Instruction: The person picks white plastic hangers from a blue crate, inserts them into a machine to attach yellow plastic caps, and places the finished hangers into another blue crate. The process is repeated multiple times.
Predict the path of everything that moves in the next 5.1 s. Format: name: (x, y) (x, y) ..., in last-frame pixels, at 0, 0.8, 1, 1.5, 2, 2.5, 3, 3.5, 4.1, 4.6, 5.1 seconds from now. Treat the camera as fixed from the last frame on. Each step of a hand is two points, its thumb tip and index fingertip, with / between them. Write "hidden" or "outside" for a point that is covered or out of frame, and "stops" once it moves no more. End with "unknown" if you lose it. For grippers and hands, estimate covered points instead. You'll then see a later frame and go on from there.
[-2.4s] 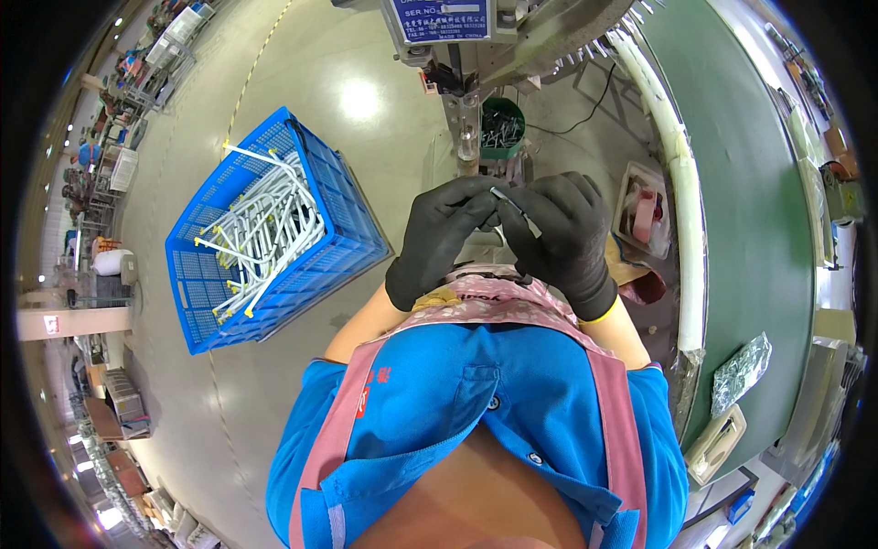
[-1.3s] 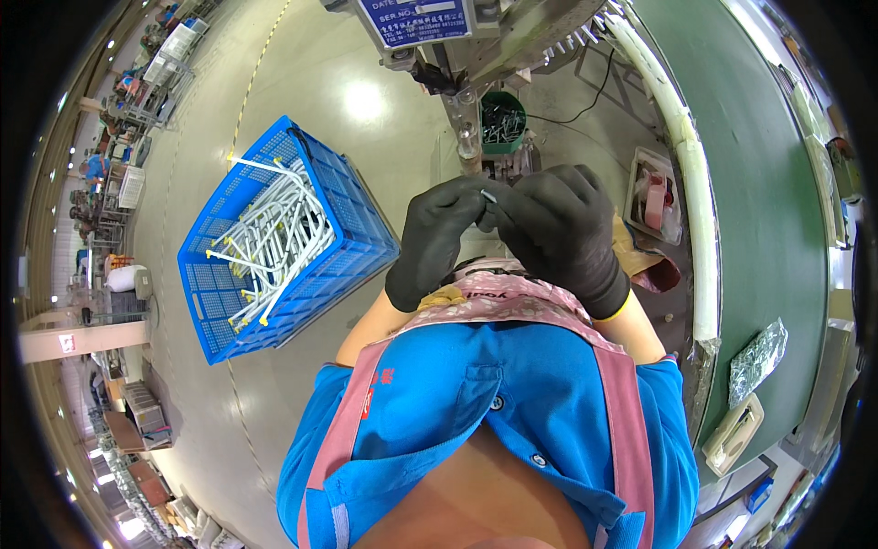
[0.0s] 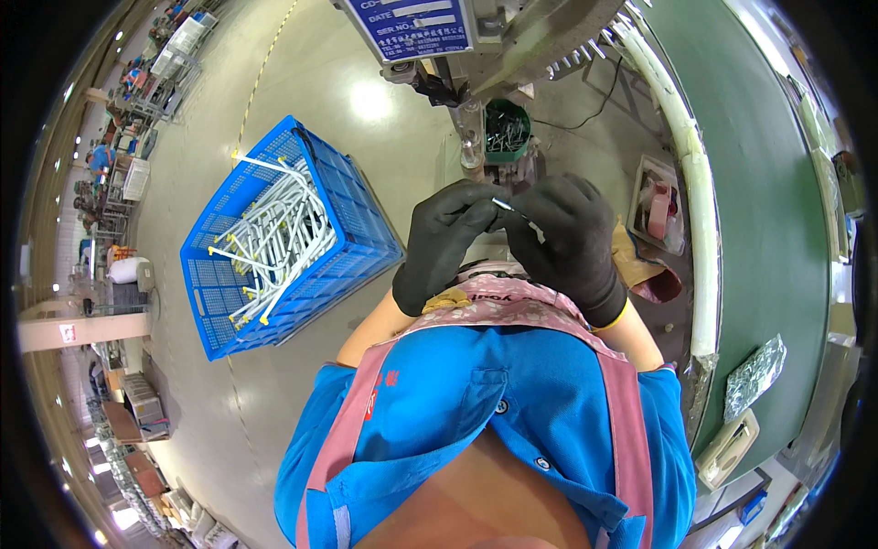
small silver rivet: (502, 205) (504, 194) (506, 189) (514, 184) (513, 184) (507, 189) (512, 188) (511, 184) (505, 173) (499, 165) (497, 165)
left hand: (493, 208)/(504, 203) (496, 208)/(506, 187) (494, 199)/(504, 176) (509, 230)/(506, 166) (511, 219)/(506, 159) (509, 222)/(506, 171) (511, 222)/(510, 172) (515, 214)/(509, 168) (498, 183)/(511, 169) (483, 166)/(509, 164) (477, 186)/(504, 162)
right hand: (513, 229)/(519, 214) (505, 218)/(509, 214) (512, 222)/(502, 225) (544, 194)/(503, 189) (543, 195)/(504, 181) (542, 203)/(503, 187) (544, 202)/(509, 190) (549, 194)/(507, 184) (529, 188)/(499, 194) (514, 190)/(491, 186) (507, 196)/(483, 189)

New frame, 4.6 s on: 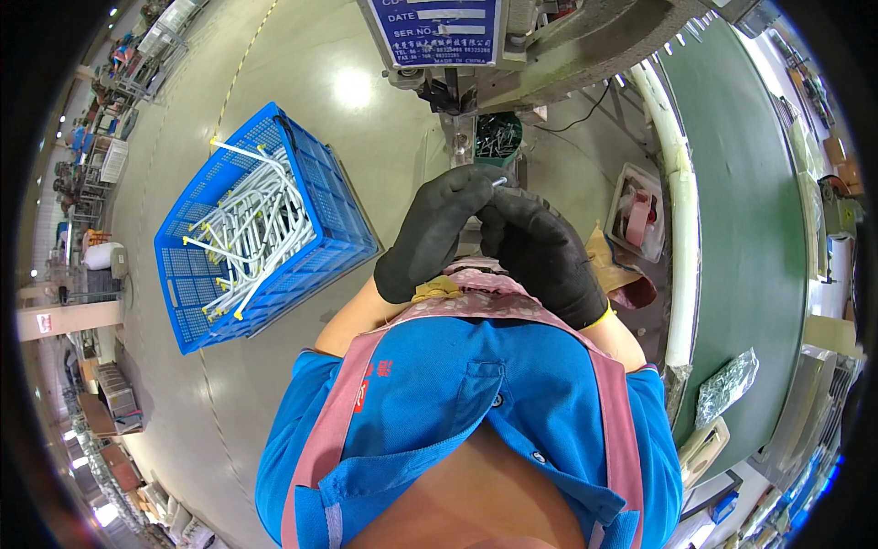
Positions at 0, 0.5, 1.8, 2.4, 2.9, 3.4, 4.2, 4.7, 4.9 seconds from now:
left hand: (484, 182)/(507, 179) (474, 201)/(503, 178) (417, 245)/(424, 241) (560, 298)/(562, 295) (666, 367)/(662, 356) (735, 367)/(747, 352) (687, 411)/(700, 390) (706, 395)/(704, 386) (710, 380)/(711, 369)
right hand: (512, 209)/(488, 202) (504, 214)/(479, 204) (488, 206)/(488, 201) (655, 366)/(658, 365) (730, 396)/(736, 397) (754, 377)/(758, 371) (714, 393)/(726, 400) (691, 400)/(699, 420) (700, 385)/(705, 398)

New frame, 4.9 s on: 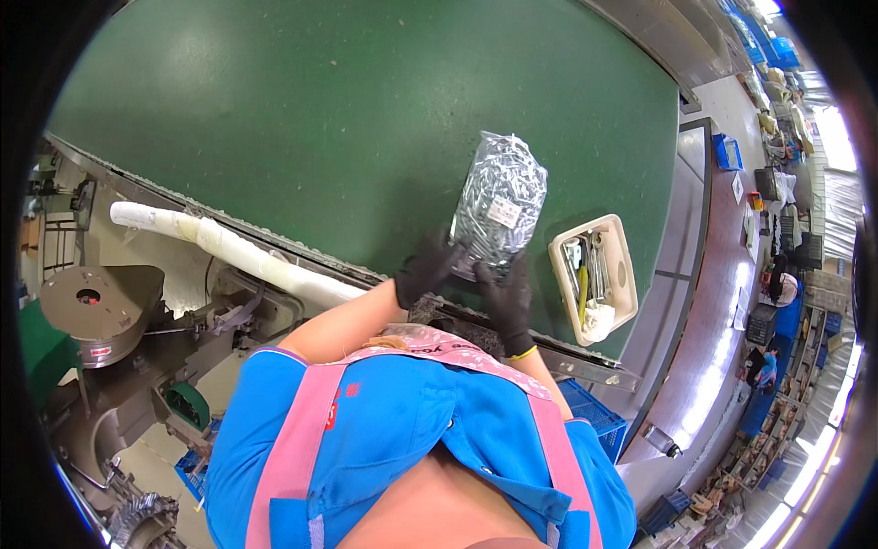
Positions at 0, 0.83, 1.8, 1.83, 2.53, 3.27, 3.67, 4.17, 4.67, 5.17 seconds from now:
clear plastic bag of rivets: (498, 206) (451, 186) (451, 183) (451, 183) (452, 219) (452, 219) (452, 219) hidden hidden hidden
handful of silver rivets: hidden hidden (533, 176) (533, 176) (551, 154) (438, 128) hidden hidden hidden hidden
left hand: (474, 254)/(469, 230) (403, 165)/(393, 153) (389, 172)/(383, 155) (387, 172)/(382, 156) (286, 300)/(282, 291) (301, 411)/(297, 405) (292, 478)/(292, 475) (270, 474)/(273, 475) (257, 475)/(260, 475) (243, 472)/(241, 466)
right hand: (474, 267)/(514, 245) (507, 203)/(502, 173) (528, 169)/(528, 154) (531, 169)/(531, 153) (541, 149)/(543, 136) (434, 106)/(422, 72) unknown

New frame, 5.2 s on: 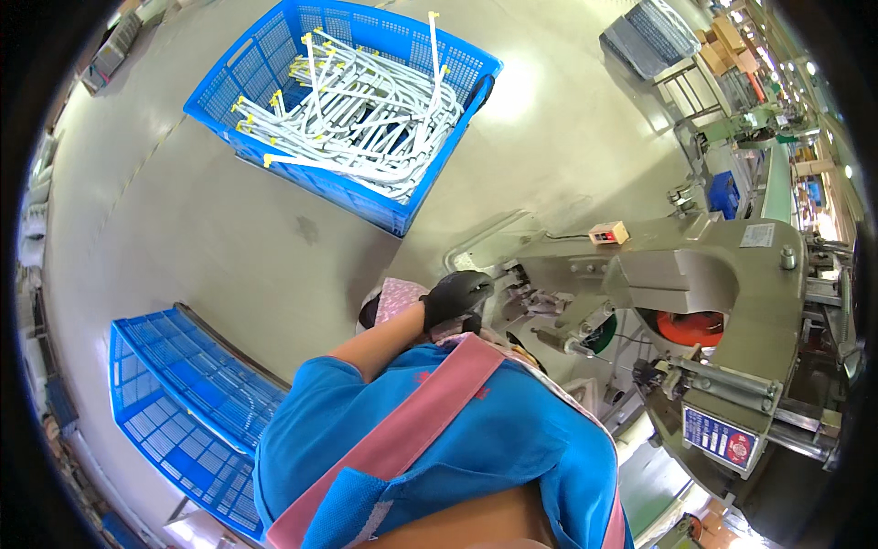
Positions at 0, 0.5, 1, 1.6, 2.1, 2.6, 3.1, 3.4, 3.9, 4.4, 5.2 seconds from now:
bunch of white bent tubes with yellow caps: hidden (422, 141) (422, 141) (417, 148) (422, 155) (427, 84) (492, 96) (444, 153) (316, 255) (220, 322) (302, 366)
left hand: (487, 294)/(488, 289) (407, 174)/(406, 176) (359, 147)/(357, 133) (410, 162)/(402, 170) (407, 187)/(408, 182) (406, 108)/(423, 98) (434, 188)/(452, 129) (369, 267)/(390, 200) (321, 331)/(338, 291) (222, 388)/(217, 359) (263, 433)/(274, 410)
right hand: (763, 359)/(765, 351) (708, 103)/(713, 104) (444, 161)/(471, 170) (453, 158)/(468, 165) (451, 156)/(467, 159) (442, 93)/(445, 91) (536, 71)/(483, 51) (511, 105)/(474, 94) (304, 295)/(326, 193) (186, 367)/(187, 315) (344, 336)/(312, 326)

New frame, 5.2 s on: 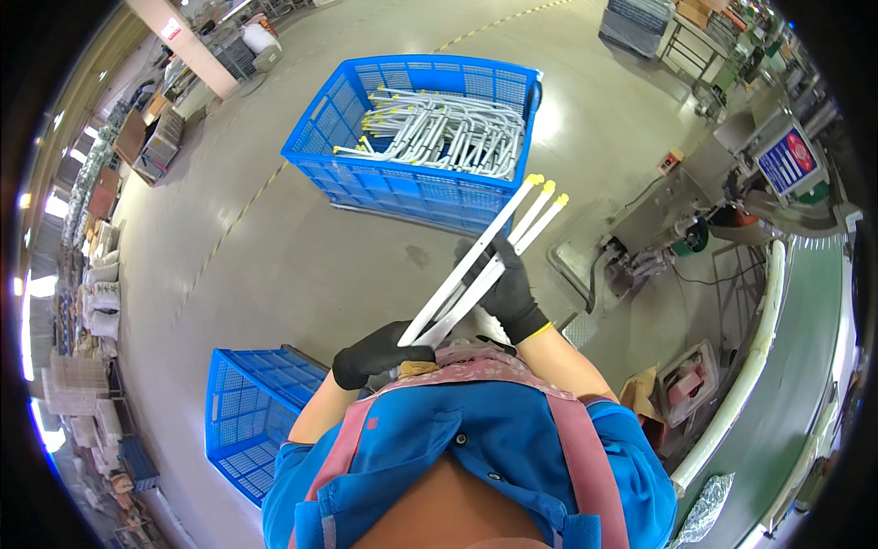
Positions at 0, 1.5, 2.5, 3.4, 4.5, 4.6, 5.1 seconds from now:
bunch of white bent tubes with yellow caps: (469, 279) (625, 270) (612, 252) (610, 257) (623, 241) stops
left hand: (432, 352)/(441, 333) (553, 297)/(559, 289) (560, 256)/(569, 257) (565, 259)/(567, 260) (547, 251)/(551, 252) (539, 252)/(544, 253) (544, 256)/(546, 261)
right hand: (506, 238)/(476, 238) (704, 227)/(707, 220) (686, 212)/(684, 214) (683, 217)/(685, 215) (708, 240)/(708, 239) (709, 227)/(709, 226) (699, 223)/(704, 221)

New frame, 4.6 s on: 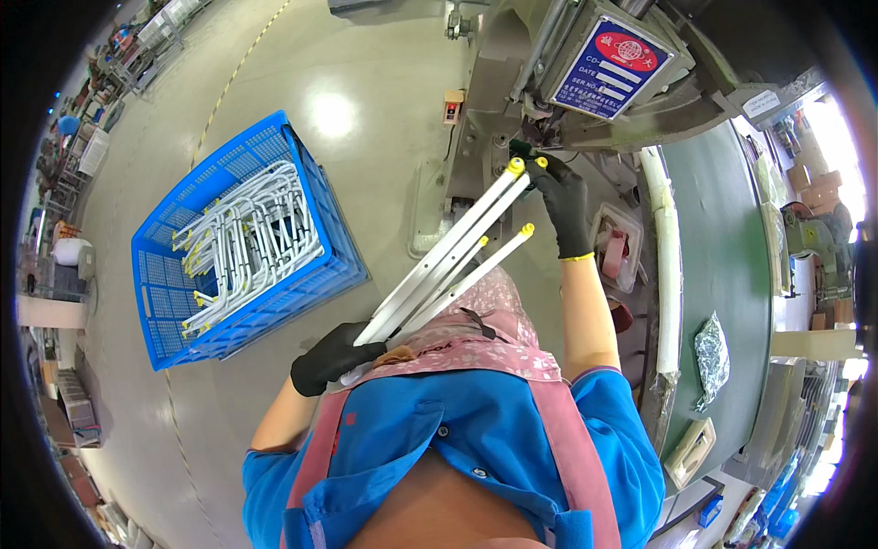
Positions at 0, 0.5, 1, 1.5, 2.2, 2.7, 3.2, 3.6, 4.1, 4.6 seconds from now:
left hand: (382, 352)/(390, 336) (389, 351)/(396, 341) (395, 358)/(399, 341) (414, 375)/(412, 351) (408, 365)/(414, 354) (398, 367)/(407, 352) (395, 363)/(402, 359) (387, 355)/(393, 352) (380, 362)/(390, 344) (391, 342)/(396, 334)
right hand: (534, 168)/(533, 162) (520, 170)/(524, 159) (518, 161)/(520, 150) (515, 167)/(521, 156) (519, 162)/(522, 153) (502, 159)/(501, 162) (507, 178)/(508, 169) (514, 207)/(509, 200) (520, 199)/(518, 194) (519, 159)/(515, 147)

